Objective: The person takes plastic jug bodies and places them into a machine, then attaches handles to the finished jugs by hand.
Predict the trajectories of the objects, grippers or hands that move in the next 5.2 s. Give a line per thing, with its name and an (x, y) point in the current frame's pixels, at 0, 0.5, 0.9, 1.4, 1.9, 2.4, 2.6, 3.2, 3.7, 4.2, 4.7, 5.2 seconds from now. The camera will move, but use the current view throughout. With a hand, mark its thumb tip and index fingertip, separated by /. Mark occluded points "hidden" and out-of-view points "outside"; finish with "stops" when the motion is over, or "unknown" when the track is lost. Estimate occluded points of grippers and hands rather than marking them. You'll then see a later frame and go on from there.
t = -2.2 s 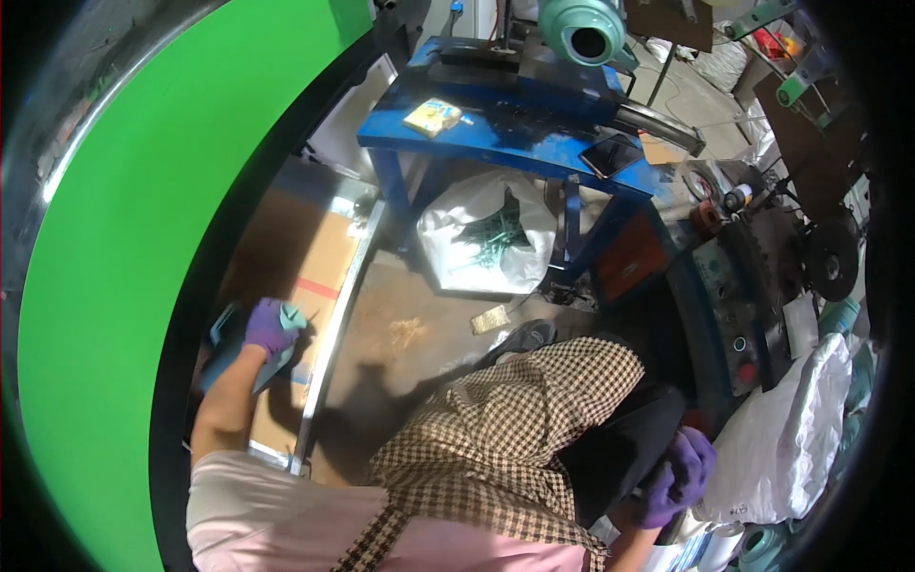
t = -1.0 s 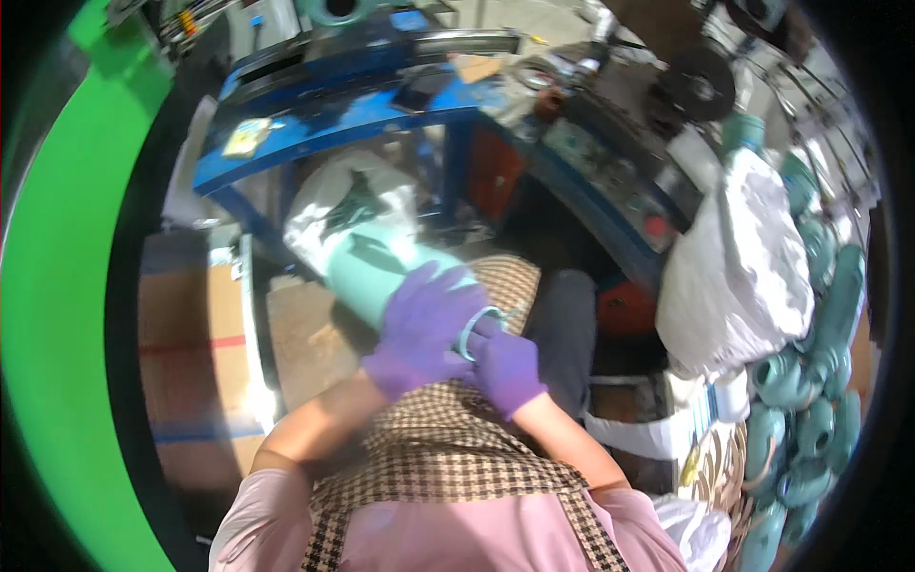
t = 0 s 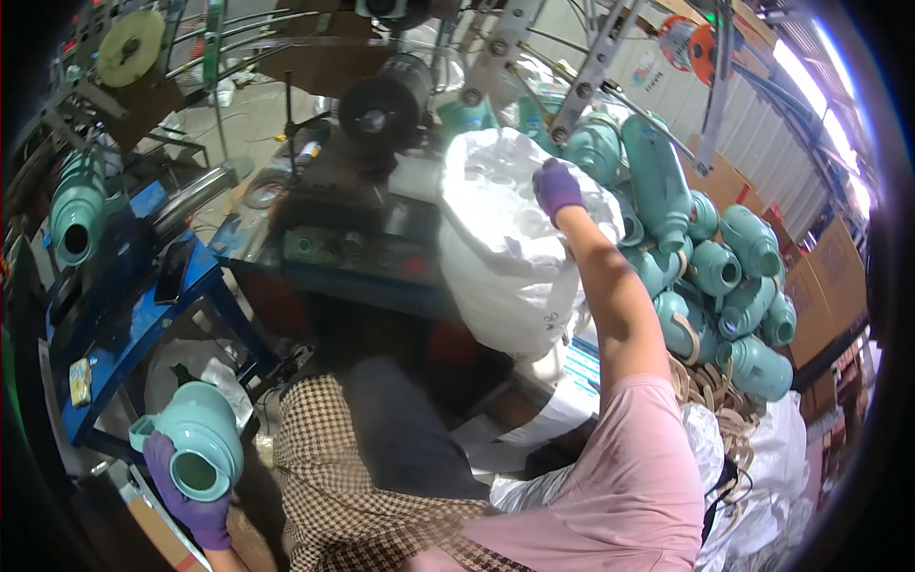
mint green plastic jug body: (197, 436) (242, 456) (207, 457) (292, 387) (330, 406) (333, 404) (330, 403) (343, 403) (340, 406) (314, 410) (324, 412) (331, 410)
small blue and white sticker: hidden hidden hidden hidden hidden hidden hidden hidden (365, 364) (338, 360) (315, 356) (342, 360)
left hand: (211, 468)/(166, 444) (295, 478)/(255, 434) (303, 479)/(274, 433) (341, 508)/(351, 490) (353, 519)/(389, 517) (361, 518)/(392, 514) (336, 486)/(378, 489) (361, 516)/(400, 517) (367, 503)/(401, 506) (323, 486)/(355, 482) (330, 485)/(357, 483) (360, 513)/(395, 509)
right hand: (526, 181)/(532, 177) (328, 476)/(305, 458) (305, 482)/(289, 473) (508, 404)/(509, 390) (577, 384)/(585, 374) (572, 377)/(577, 376) (569, 381)/(574, 380) (642, 371)/(651, 359) (380, 345)/(379, 347) (309, 358)/(314, 353) (318, 349)/(311, 343) (342, 351)/(342, 352)

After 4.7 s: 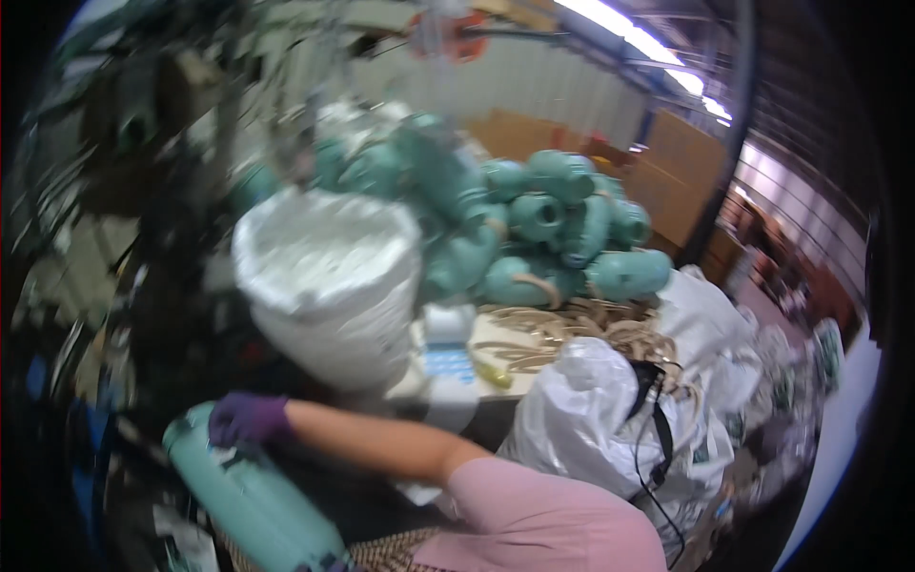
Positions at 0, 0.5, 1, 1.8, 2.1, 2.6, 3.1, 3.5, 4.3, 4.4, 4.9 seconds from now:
mint green plastic jug body: (257, 500) (259, 497) (191, 537) hidden hidden hidden hidden hidden hidden hidden hidden
mint green plastic jug body: hidden hidden hidden hidden hidden (249, 484) (312, 498) (270, 532) (191, 200) (207, 194) (188, 222)
small blue and white sticker: (223, 453) (242, 449) (148, 471) hidden hidden hidden hidden hidden hidden hidden hidden
left hand: (304, 564)/(324, 552) outside/(366, 560) outside unknown
right hand: (222, 446)/(215, 443) (239, 441)/(239, 441) (172, 433)/(170, 376) (81, 488)/(42, 404) unknown

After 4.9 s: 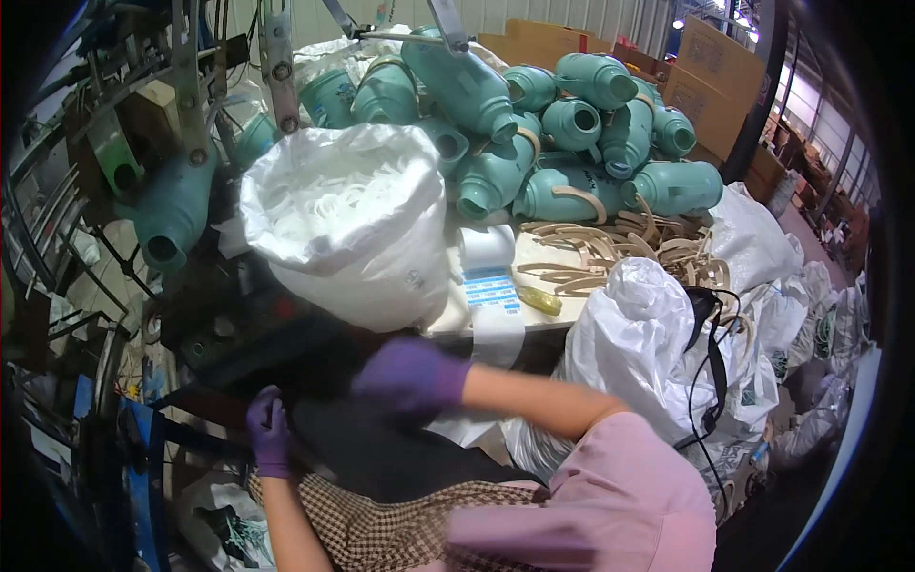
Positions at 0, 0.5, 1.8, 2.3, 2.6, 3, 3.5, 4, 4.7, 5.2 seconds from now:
mint green plastic jug body: (174, 207) (174, 207) (174, 207) (151, 229) (154, 466) (314, 501) (273, 512) (301, 492) (299, 491) (314, 468)
beige curved handle: hidden hidden (578, 110) (344, 121) (306, 154) (180, 359) (181, 394) (199, 400) (199, 393) (394, 539)
left hand: (281, 407)/(273, 389) (286, 406)/(286, 398) (187, 349)/(153, 332) (189, 262)/(146, 265) (102, 503)/(92, 486) (225, 446)/(208, 431) (164, 440)/(167, 418) (205, 458)/(210, 442) (228, 474)/(230, 481) (216, 552)/(239, 528)
right hand: (383, 397)/(368, 390) (607, 255)/(595, 242) (613, 186)/(605, 173) (449, 310)/(403, 298) (399, 346)/(378, 290) (306, 473)/(264, 464) (273, 407)/(252, 360) (259, 389)/(252, 392) (284, 432)/(249, 392) (255, 398)/(252, 403)

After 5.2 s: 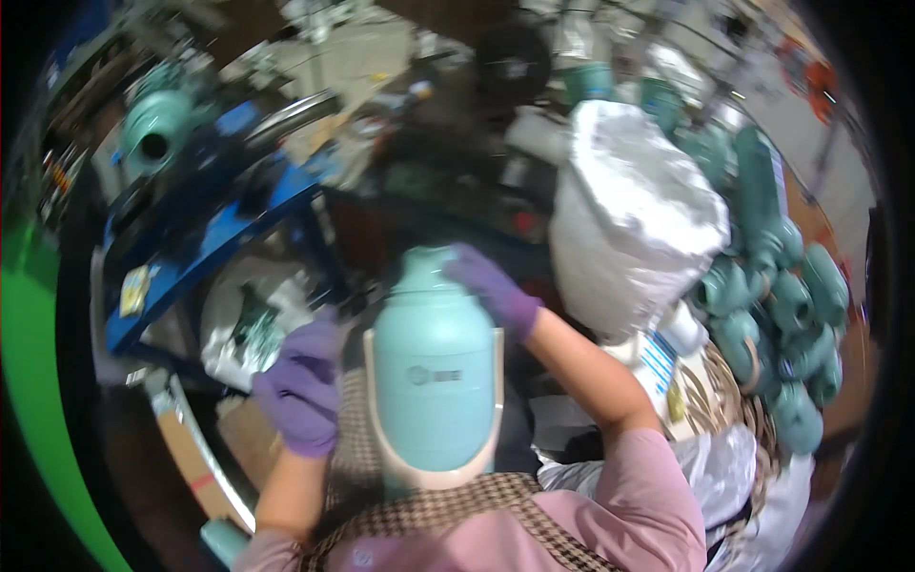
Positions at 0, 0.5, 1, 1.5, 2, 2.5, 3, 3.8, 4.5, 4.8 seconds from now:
mint green plastic jug body: (435, 369) (732, 302) (823, 238) hidden hidden hidden hidden hidden (797, 201) (797, 201)
mint green plastic jug body: (224, 541) (224, 541) (224, 541) (224, 541) (256, 569) (238, 551) (165, 483) (227, 441) (327, 426) (347, 413)
beige curved handle: (436, 479) (761, 368) (856, 216) hidden hidden hidden hidden hidden hidden (784, 169)
left hand: (266, 370)/(321, 368) (315, 398)/(313, 377) (363, 358)/(370, 364) (274, 422)/(280, 424) outside outside (181, 466)/(144, 466) (358, 431)/(334, 396) (369, 416)/(353, 394) (376, 417)/(360, 391)
right hand: (442, 269)/(428, 269) (729, 401)/(741, 387) (814, 286)/(798, 291) (775, 195)/(776, 185) (660, 250)/(656, 233) (503, 347)/(491, 335) (427, 438)/(405, 410) (371, 460)/(358, 439) (364, 428)/(359, 415) (361, 419)/(354, 415)

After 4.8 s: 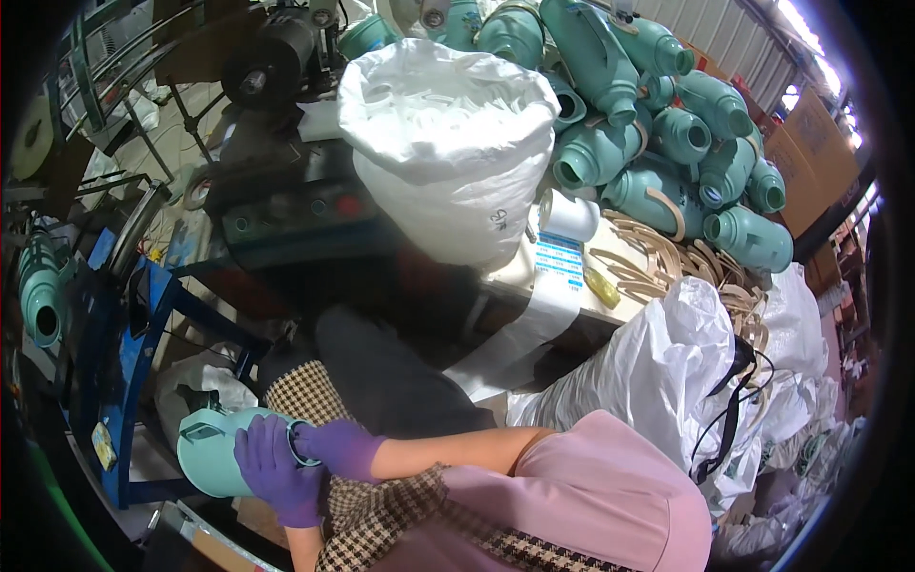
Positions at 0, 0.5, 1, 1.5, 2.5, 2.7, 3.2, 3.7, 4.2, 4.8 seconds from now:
mint green plastic jug body: (232, 450) (218, 452) (171, 454) (164, 455) (153, 434) (162, 423) (241, 415) (225, 420) (237, 419) (247, 389)
green plastic sprue scrap: hidden (217, 471) (240, 438) (275, 403) hidden hidden hidden hidden hidden hidden
left hand: (308, 443)/(281, 426) (241, 462)/(197, 451) (264, 431)/(219, 415) (280, 397)/(250, 385) (181, 443)/(139, 439) (184, 444)/(145, 434) (249, 439)/(202, 421) (264, 442)/(223, 419) (291, 444)/(250, 417) (312, 442)/(286, 421)
right hand: (307, 451)/(302, 449) (534, 280)/(531, 252) (603, 269)/(596, 237) (308, 387)/(297, 368) (609, 238)/(622, 212) (556, 146)/(558, 119) (457, 84)/(459, 84) (288, 437)/(275, 420) (265, 457)/(259, 449) (372, 418)/(355, 402)

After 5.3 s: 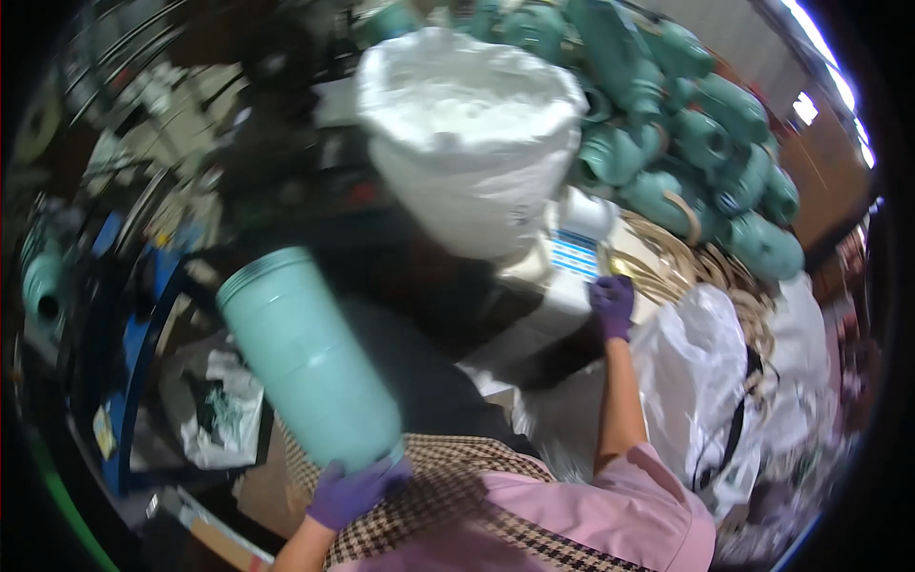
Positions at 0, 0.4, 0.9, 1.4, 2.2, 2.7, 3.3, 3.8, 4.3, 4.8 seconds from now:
mint green plastic jug body: (44, 277) (44, 277) (44, 277) (44, 277) (55, 312) (385, 374) (296, 472) (183, 187) (317, 30) (298, 48)
mint green plastic jug body: (312, 360) (319, 361) (324, 363) (285, 380) (121, 486) (42, 261) hidden hidden hidden hidden
small blue and white sticker: hidden (357, 294) (303, 313) hidden hidden hidden hidden hidden hidden hidden
left hand: (366, 469)/(391, 451) (361, 451)/(413, 450) (371, 453)/(411, 444) (361, 477)/(371, 457) (185, 571)/(165, 562) (76, 298)/(51, 258) (260, 457)/(238, 282) (131, 308)/(109, 294) (320, 82)/(280, 59) (409, 277)/(404, 246)
right hand: (593, 287)/(597, 283) (374, 274)/(368, 276) (308, 300)/(310, 299) (294, 292)/(300, 252) (115, 329)/(106, 319) (484, 266)/(459, 234) (240, 376)/(211, 241) (377, 370)/(369, 347) (366, 362)/(357, 345) (389, 373)/(375, 359)

